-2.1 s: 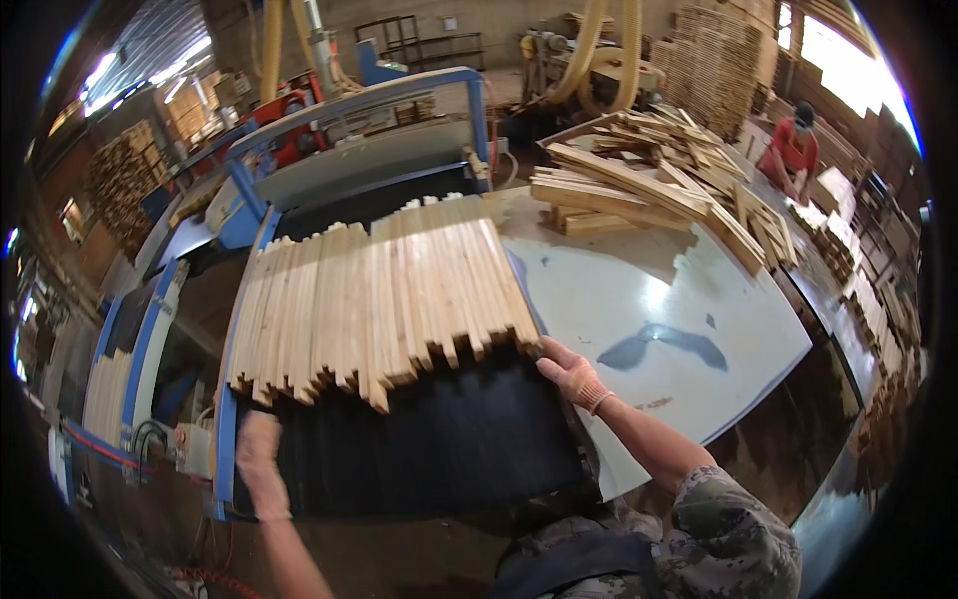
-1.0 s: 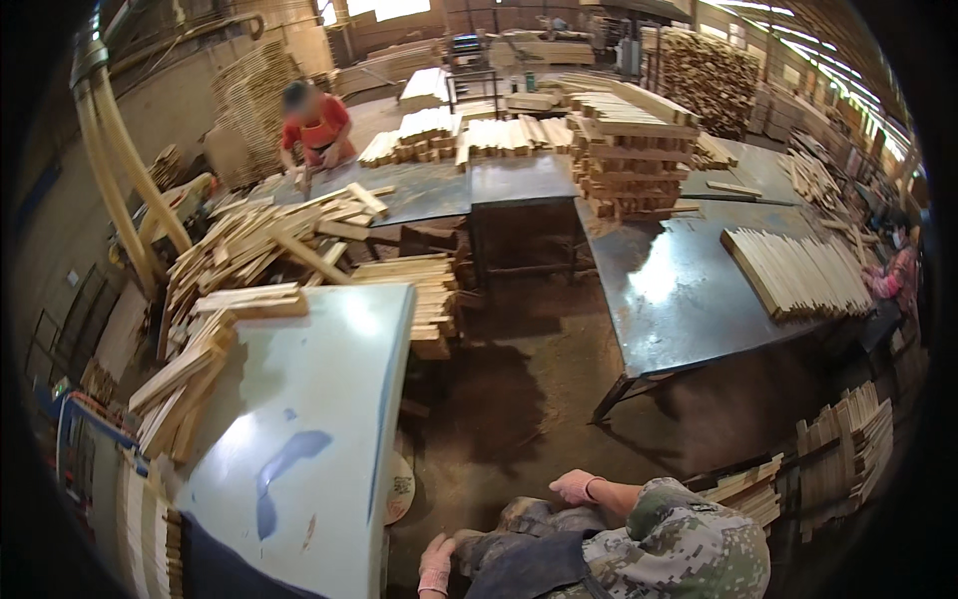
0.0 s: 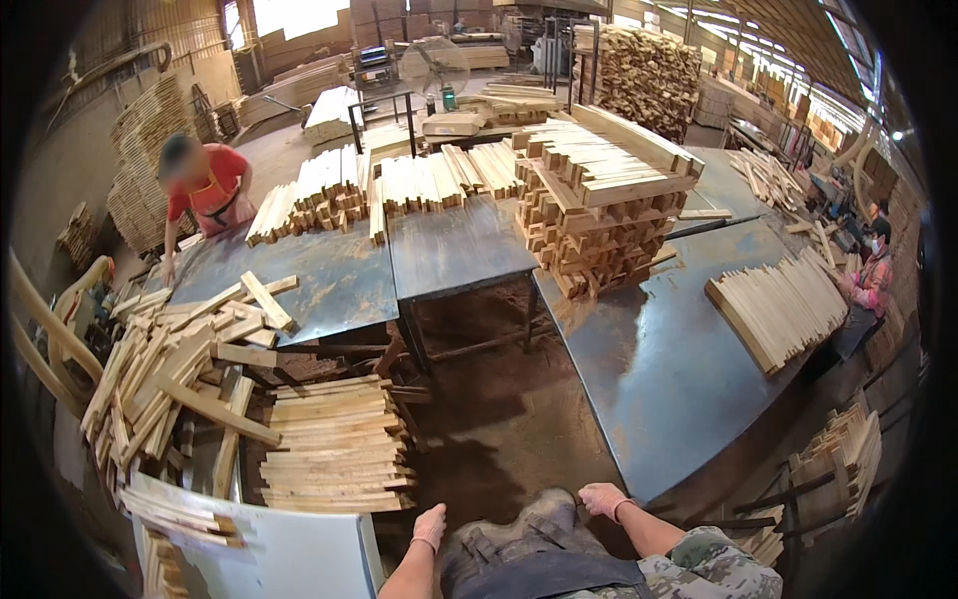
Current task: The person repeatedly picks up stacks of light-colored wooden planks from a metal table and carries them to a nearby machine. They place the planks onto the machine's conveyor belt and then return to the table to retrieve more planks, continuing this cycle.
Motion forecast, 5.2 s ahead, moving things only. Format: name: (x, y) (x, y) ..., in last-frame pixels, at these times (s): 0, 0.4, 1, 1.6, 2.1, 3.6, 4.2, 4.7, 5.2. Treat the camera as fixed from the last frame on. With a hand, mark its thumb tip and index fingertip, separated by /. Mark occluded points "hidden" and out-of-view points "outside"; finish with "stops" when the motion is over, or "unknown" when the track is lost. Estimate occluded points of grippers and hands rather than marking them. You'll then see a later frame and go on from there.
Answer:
long pale wooden plank: hidden hidden (448, 164) (448, 164) (448, 164) (451, 169) (450, 165) (419, 178) (419, 178)
narrow pale wooden slats: (377, 210) (377, 210) (377, 210) (369, 201) (369, 201) (384, 175) (380, 184) stops
wide tan wooden plank: hidden hidden hidden (442, 170) (441, 168) (422, 164) stops
left hand: (444, 506)/(448, 514) (434, 479)/(434, 492) (391, 326)/(392, 333) (377, 243)/(357, 243) (376, 246)/(363, 245) (381, 196)/(367, 205) (381, 212)/(366, 214) stops
right hand: (581, 494)/(580, 500) (554, 456)/(557, 460) (463, 306)/(466, 307) (452, 200)/(468, 193) (451, 195)/(464, 188) (462, 192)/(476, 195) (458, 184)/(463, 189) (460, 192)/(468, 194) (473, 204)/(481, 193)

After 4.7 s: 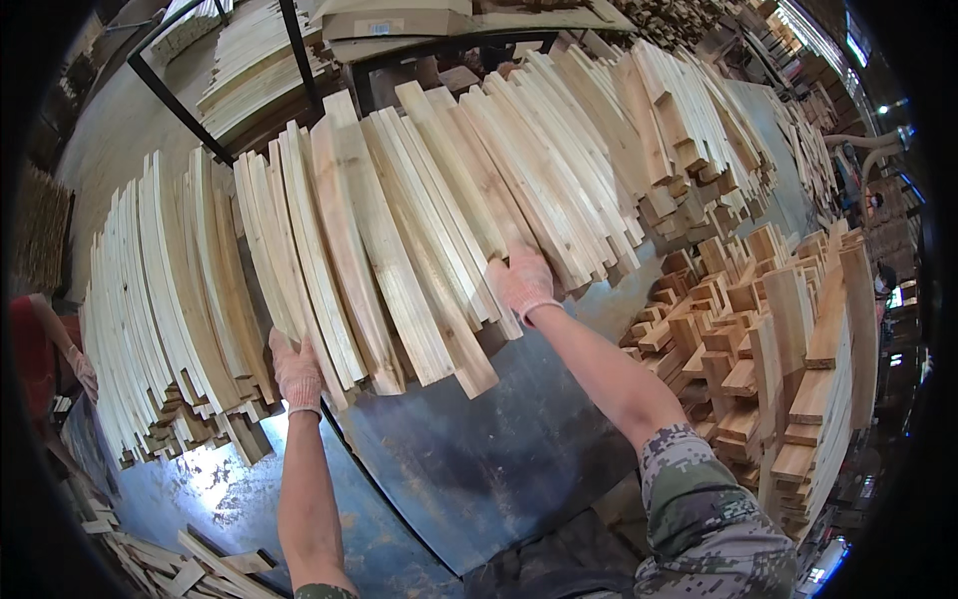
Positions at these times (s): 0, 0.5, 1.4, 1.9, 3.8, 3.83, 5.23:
bundle of light wooden planks: (377, 250) (377, 250) (377, 250) (377, 250) (533, 532) (535, 532) outside
long pale wooden plank: (382, 240) (382, 240) (382, 240) (382, 240) (559, 525) (558, 524) outside
narrow pale wooden slats: (272, 262) (270, 265) (264, 265) (271, 260) (464, 579) (465, 580) hidden
pinkish wooden plank: (486, 187) (486, 187) (436, 182) (494, 152) hidden hidden hidden
left hand: (307, 334)/(271, 329) (311, 335)/(273, 333) (312, 338)/(273, 333) (318, 334)/(278, 328) (467, 574)/(476, 577) (467, 574)/(477, 576) outside
right hand: (498, 261)/(512, 257) (517, 266)/(530, 231) (538, 261)/(516, 238) (541, 229)/(539, 212) (624, 487)/(616, 479) (621, 486)/(614, 478) outside

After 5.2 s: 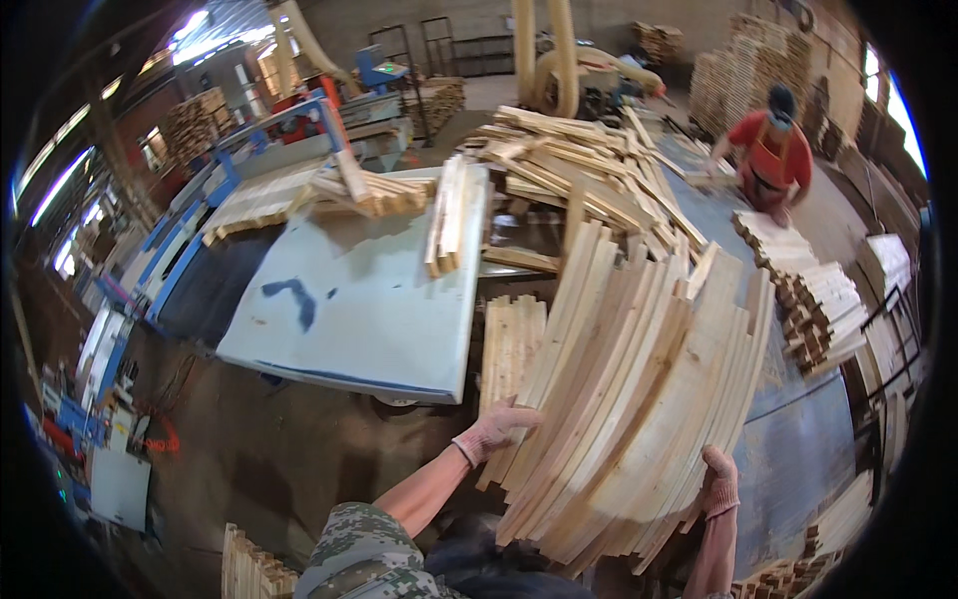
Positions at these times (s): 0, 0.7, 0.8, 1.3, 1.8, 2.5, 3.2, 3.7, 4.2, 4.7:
bundle of light wooden planks: (629, 397) (328, 395) (313, 394) (292, 341) (299, 323) (300, 306) stops
long pale wooden plank: (674, 397) (337, 391) (318, 388) (293, 338) (299, 321) (323, 303) (144, 271) (140, 326) (156, 287) (165, 243)
left hand: (538, 420)/(543, 413) (272, 421)/(288, 424) (261, 417)/(276, 421) (243, 340)/(251, 339) (258, 320)/(255, 313) (211, 373)/(229, 365) (148, 337)/(150, 323) (142, 359)/(143, 362) (141, 324)/(143, 326) (159, 272)/(163, 273)
right hand: (710, 456)/(701, 442) (399, 379)/(401, 387) (380, 372)/(382, 381) (341, 335)/(351, 339) (334, 329)/(372, 335) (301, 329)/(319, 312) (137, 312)/(146, 288) (148, 331)/(151, 336) (180, 348)/(183, 348) (206, 306)/(212, 309)

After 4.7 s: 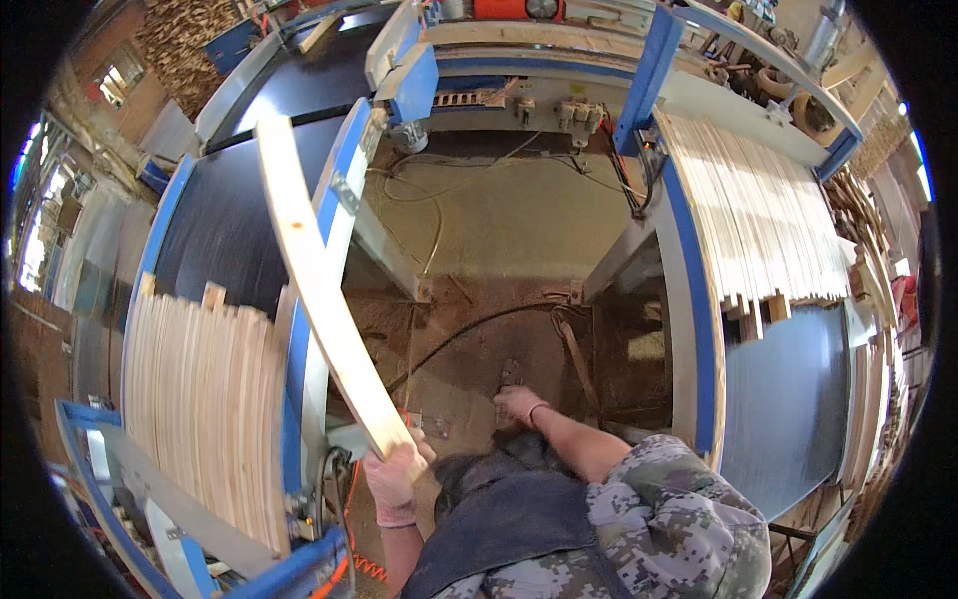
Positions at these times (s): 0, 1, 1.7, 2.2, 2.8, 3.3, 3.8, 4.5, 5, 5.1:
long pale wooden plank: (317, 292) (275, 52) (296, 41) (306, 34) (333, 30) (364, 25) outside (529, 126) (525, 207) (528, 190)
short pale wooden plank: (317, 33) (317, 33) (317, 33) (317, 33) (317, 33) (317, 33) (345, 33) (384, 35) (360, 32) (354, 5)
left hand: (407, 444)/(413, 434) (283, 83)/(282, 88) (299, 54)/(294, 60) (303, 52)/(299, 57) (325, 55)/(320, 54) (354, 57)/(348, 54) (370, 35)/(367, 26) (383, 43)/(368, 39) (353, 26)/(354, 33) (352, 16)/(359, 20)
right hand: (494, 405)/(494, 397) (427, 168)/(417, 192) (387, 124)/(383, 156) (391, 122)/(384, 150) (396, 127)/(386, 151) (402, 135)/(394, 161) (403, 29)/(415, 31) (509, 163)/(533, 157) (498, 247)/(523, 252) (500, 241)/(524, 240)

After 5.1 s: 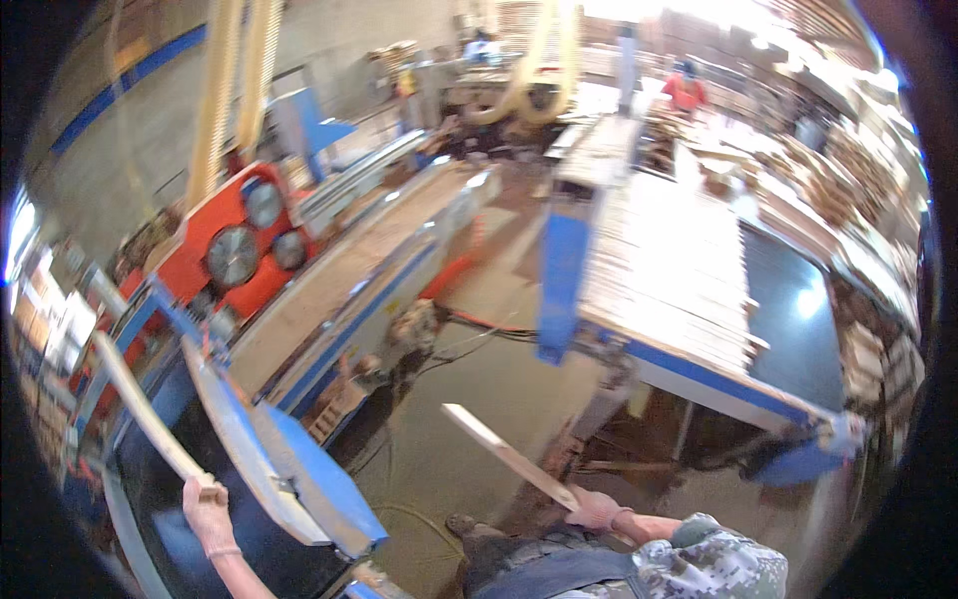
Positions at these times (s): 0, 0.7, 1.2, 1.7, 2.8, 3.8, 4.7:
long pale wooden plank: (521, 464) (848, 360) hidden hidden (894, 395) (863, 327) (833, 249)
short pale wooden plank: (150, 419) hidden hidden hidden hidden (895, 288) (855, 230)
left hand: (187, 481)/(196, 475) (830, 427)/(813, 393) unknown
right hand: (567, 518)/(570, 494) (786, 495)/(812, 463) (825, 531)/(834, 529) (840, 515)/(851, 513) (876, 462)/(877, 451) (876, 381)/(871, 366) (856, 289)/(841, 281)

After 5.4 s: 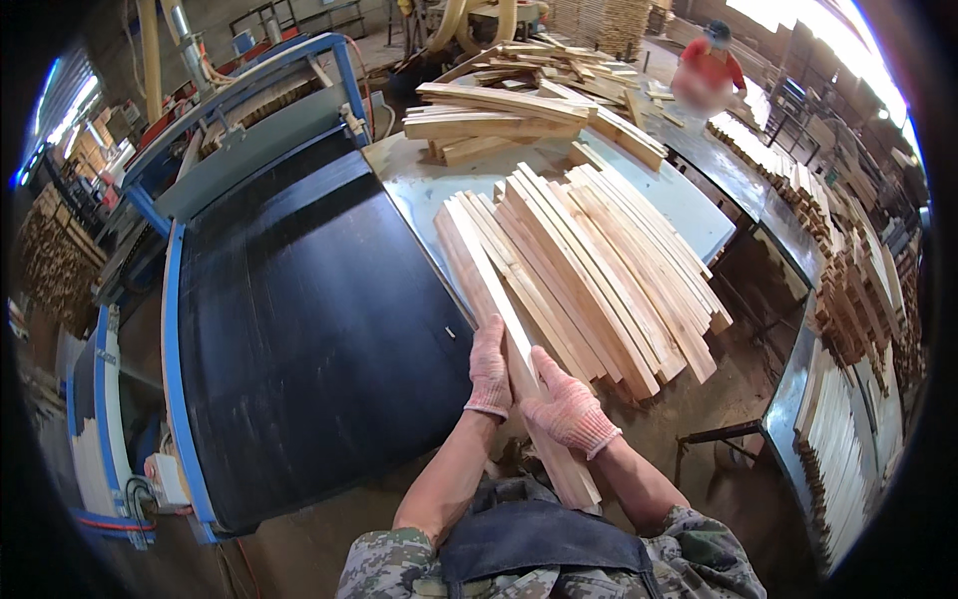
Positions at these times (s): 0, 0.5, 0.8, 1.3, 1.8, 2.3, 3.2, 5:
bundle of light wooden planks: (591, 277) (591, 277) (591, 277) (591, 277) (577, 282) (541, 311) (246, 378) (246, 376)
long pale wooden plank: (509, 337) (385, 376) (381, 389) (509, 332) (503, 330) (444, 337) hidden hidden
short pale wooden plank: (486, 314) (367, 312) (363, 339) hidden hidden hidden hidden hidden
left hand: (490, 318)/(504, 316) (391, 331)/(372, 315) (370, 345)/(359, 333) (514, 303)/(493, 291) (533, 324)/(492, 308) (470, 341)/(436, 320) (212, 412)/(211, 405) (207, 401)/(203, 383)
right hand: (529, 402)/(538, 355) (444, 346)/(449, 309) (470, 374)/(477, 349) (651, 290)/(671, 254) (663, 230)/(670, 242) (639, 271)/(655, 290) (301, 351)/(334, 342) (207, 391)/(225, 372)

